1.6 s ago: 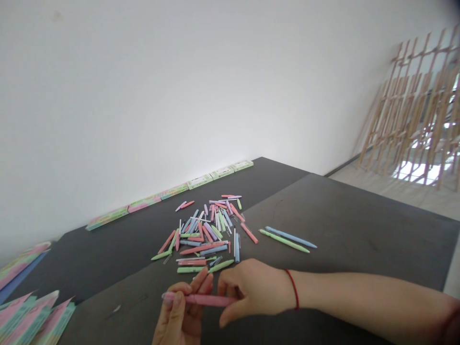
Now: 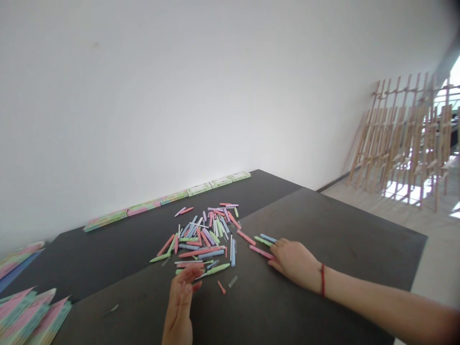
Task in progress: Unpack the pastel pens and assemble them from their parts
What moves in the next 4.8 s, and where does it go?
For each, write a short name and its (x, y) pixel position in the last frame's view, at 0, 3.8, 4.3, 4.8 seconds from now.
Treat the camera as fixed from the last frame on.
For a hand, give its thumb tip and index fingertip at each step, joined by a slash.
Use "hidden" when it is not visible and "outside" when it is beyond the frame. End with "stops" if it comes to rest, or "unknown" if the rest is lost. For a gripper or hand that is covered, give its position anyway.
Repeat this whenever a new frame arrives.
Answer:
pink pen: (267, 255) (151, 327) stops
white ink refill: hidden (199, 280) (199, 280) (196, 270)
right hand: (270, 260)/(275, 257) (208, 231)/(206, 220) (210, 233)/(211, 226) (216, 285)/(226, 283)

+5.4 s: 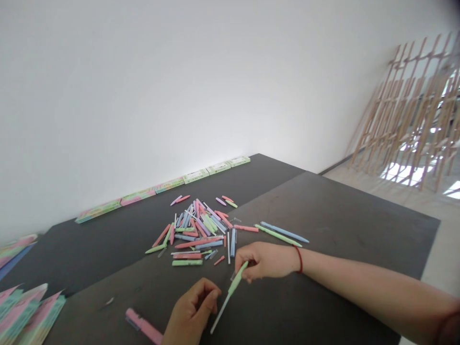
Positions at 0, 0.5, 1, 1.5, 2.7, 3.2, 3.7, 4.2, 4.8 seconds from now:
green pen tip section: (238, 278) (243, 254) (241, 266) (241, 266) (236, 272) (232, 277) stops
white ink refill: (220, 313) (216, 294) (216, 293) (208, 279) hidden hidden (220, 285) stops
small metal spring: hidden hidden hidden hidden hidden hidden (229, 237) (226, 276) (227, 275)
left hand: (219, 293)/(220, 303) (206, 300)/(210, 308) (208, 297)/(210, 306) (202, 291)/(209, 296) unknown
right hand: (245, 281)/(238, 279) (248, 255)/(244, 254) (248, 266)/(246, 266) (248, 273)/(243, 265) (245, 280)/(244, 274) (232, 219)/(232, 220) (232, 242)/(231, 244) (228, 272)/(231, 268) (240, 283)/(230, 263)

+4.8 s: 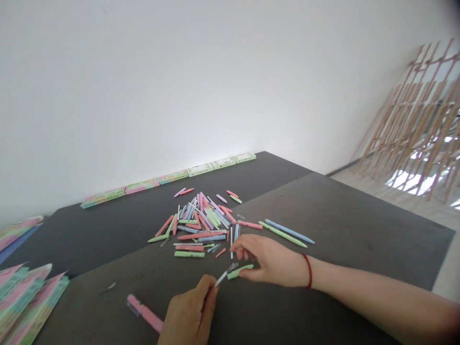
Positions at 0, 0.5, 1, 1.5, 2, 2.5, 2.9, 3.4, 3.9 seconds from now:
green pen tip section: (240, 271) (248, 260) (244, 271) (237, 279) (242, 276) (241, 271) stops
white ink refill: (221, 278) (223, 274) (229, 279) (219, 288) (223, 286) (228, 280) stops
green pen barrel: (189, 254) (189, 254) (189, 254) (189, 254) (189, 254) (189, 254) (194, 262) (213, 285) (197, 274)
left hand: (214, 288)/(216, 301) (207, 286)/(209, 296) (213, 290)/(217, 300) (222, 294)/(212, 259) (220, 298)/(218, 263) (183, 263)/(187, 249) (185, 269)/(189, 266) (203, 288)/(214, 279) (205, 274)/(201, 275)
right hand: (243, 278)/(233, 257) (256, 261)/(256, 261) (252, 273)/(252, 271) (247, 282)/(246, 280) (252, 280)/(249, 278) (244, 274)/(247, 267) (231, 271)/(229, 264) (229, 264)/(227, 262) (226, 257)/(226, 256)

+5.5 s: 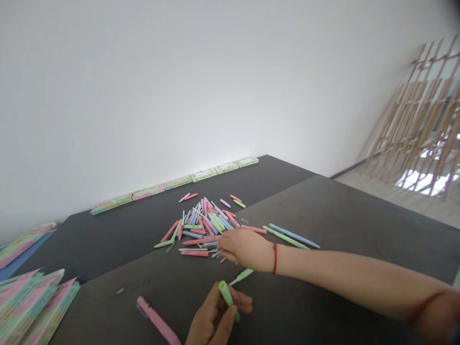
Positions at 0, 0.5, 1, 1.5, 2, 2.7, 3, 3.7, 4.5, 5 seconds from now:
green pen barrel: (229, 299) (220, 295) (223, 287) (217, 281) (212, 277) (224, 279) stops
small green pen plunger: (213, 250) (224, 259) (239, 271) (235, 289) (240, 279) (233, 293) (233, 289) (230, 276) (239, 291) (240, 291)
left hand: (238, 306)/(243, 304) (228, 300)/(233, 295) (208, 293)/(213, 287) unknown
right hand: (221, 254)/(219, 254) (209, 249)/(209, 250) (236, 272)/(234, 270) (232, 285)/(229, 295) (239, 280)/(238, 274) (242, 300)/(233, 293) (240, 295)/(227, 294) (229, 281)/(230, 287) (243, 299)/(229, 282) (244, 302)/(223, 274)

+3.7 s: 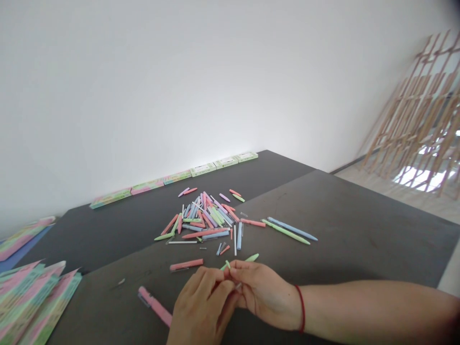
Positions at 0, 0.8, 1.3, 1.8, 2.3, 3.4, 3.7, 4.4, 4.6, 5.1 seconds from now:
small green pen plunger: (229, 266) (237, 280) (239, 280) (239, 284) (239, 297) (238, 293) (238, 291) (238, 255) (236, 260) (238, 269)
left hand: (229, 291)/(235, 292) (224, 290)/(225, 295) (222, 291)/(224, 295) (220, 295)/(225, 302) (230, 301)/(234, 308) (230, 301)/(233, 306) (230, 299)/(233, 305) (208, 280)/(216, 276) (206, 276)/(212, 278) (213, 281)/(220, 279)
right hand: (228, 271)/(229, 277) (242, 287)/(228, 272) (243, 290)/(222, 264) (244, 290)/(221, 262) (242, 307)/(219, 274) (238, 301)/(244, 295) (239, 300)/(242, 292) (246, 256)/(248, 255) (244, 261)/(246, 258) (239, 274)/(241, 270)

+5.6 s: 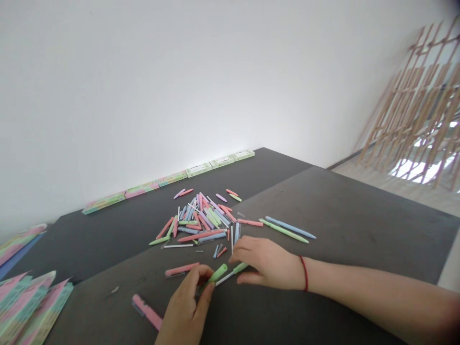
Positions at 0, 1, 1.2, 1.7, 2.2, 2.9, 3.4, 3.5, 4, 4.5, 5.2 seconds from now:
green pen tip section: (241, 266) (246, 258) (247, 251) (246, 259) (239, 272) (234, 279) (235, 279) (236, 280) (242, 288) (241, 278) (233, 278)
white ink refill: (224, 279) (228, 265) (231, 258) (234, 266) hidden hidden hidden hidden hidden hidden hidden
green pen barrel: (217, 274) (216, 275) (211, 272) (217, 275) (223, 280) (223, 283) (226, 284) (226, 285) (232, 290) (226, 285) (220, 283)
left hand: (211, 280)/(215, 280) (201, 285)/(211, 280) (199, 283)/(207, 279) (205, 284)/(213, 280) (209, 290)/(224, 279) (215, 289)/(228, 288) (220, 288)/(227, 290) (220, 288)/(227, 291) (223, 292)/(234, 289) (223, 288)/(229, 286) (217, 284)/(223, 281)
right hand: (239, 283)/(233, 268) (246, 263)/(249, 262) (247, 255)/(248, 255) (244, 267)/(247, 264) (237, 278)/(241, 275) (233, 286)/(237, 282) (236, 288)/(224, 272) (236, 289)/(220, 266) (234, 286)/(219, 277) (242, 292)/(235, 273) (236, 286)/(237, 281)

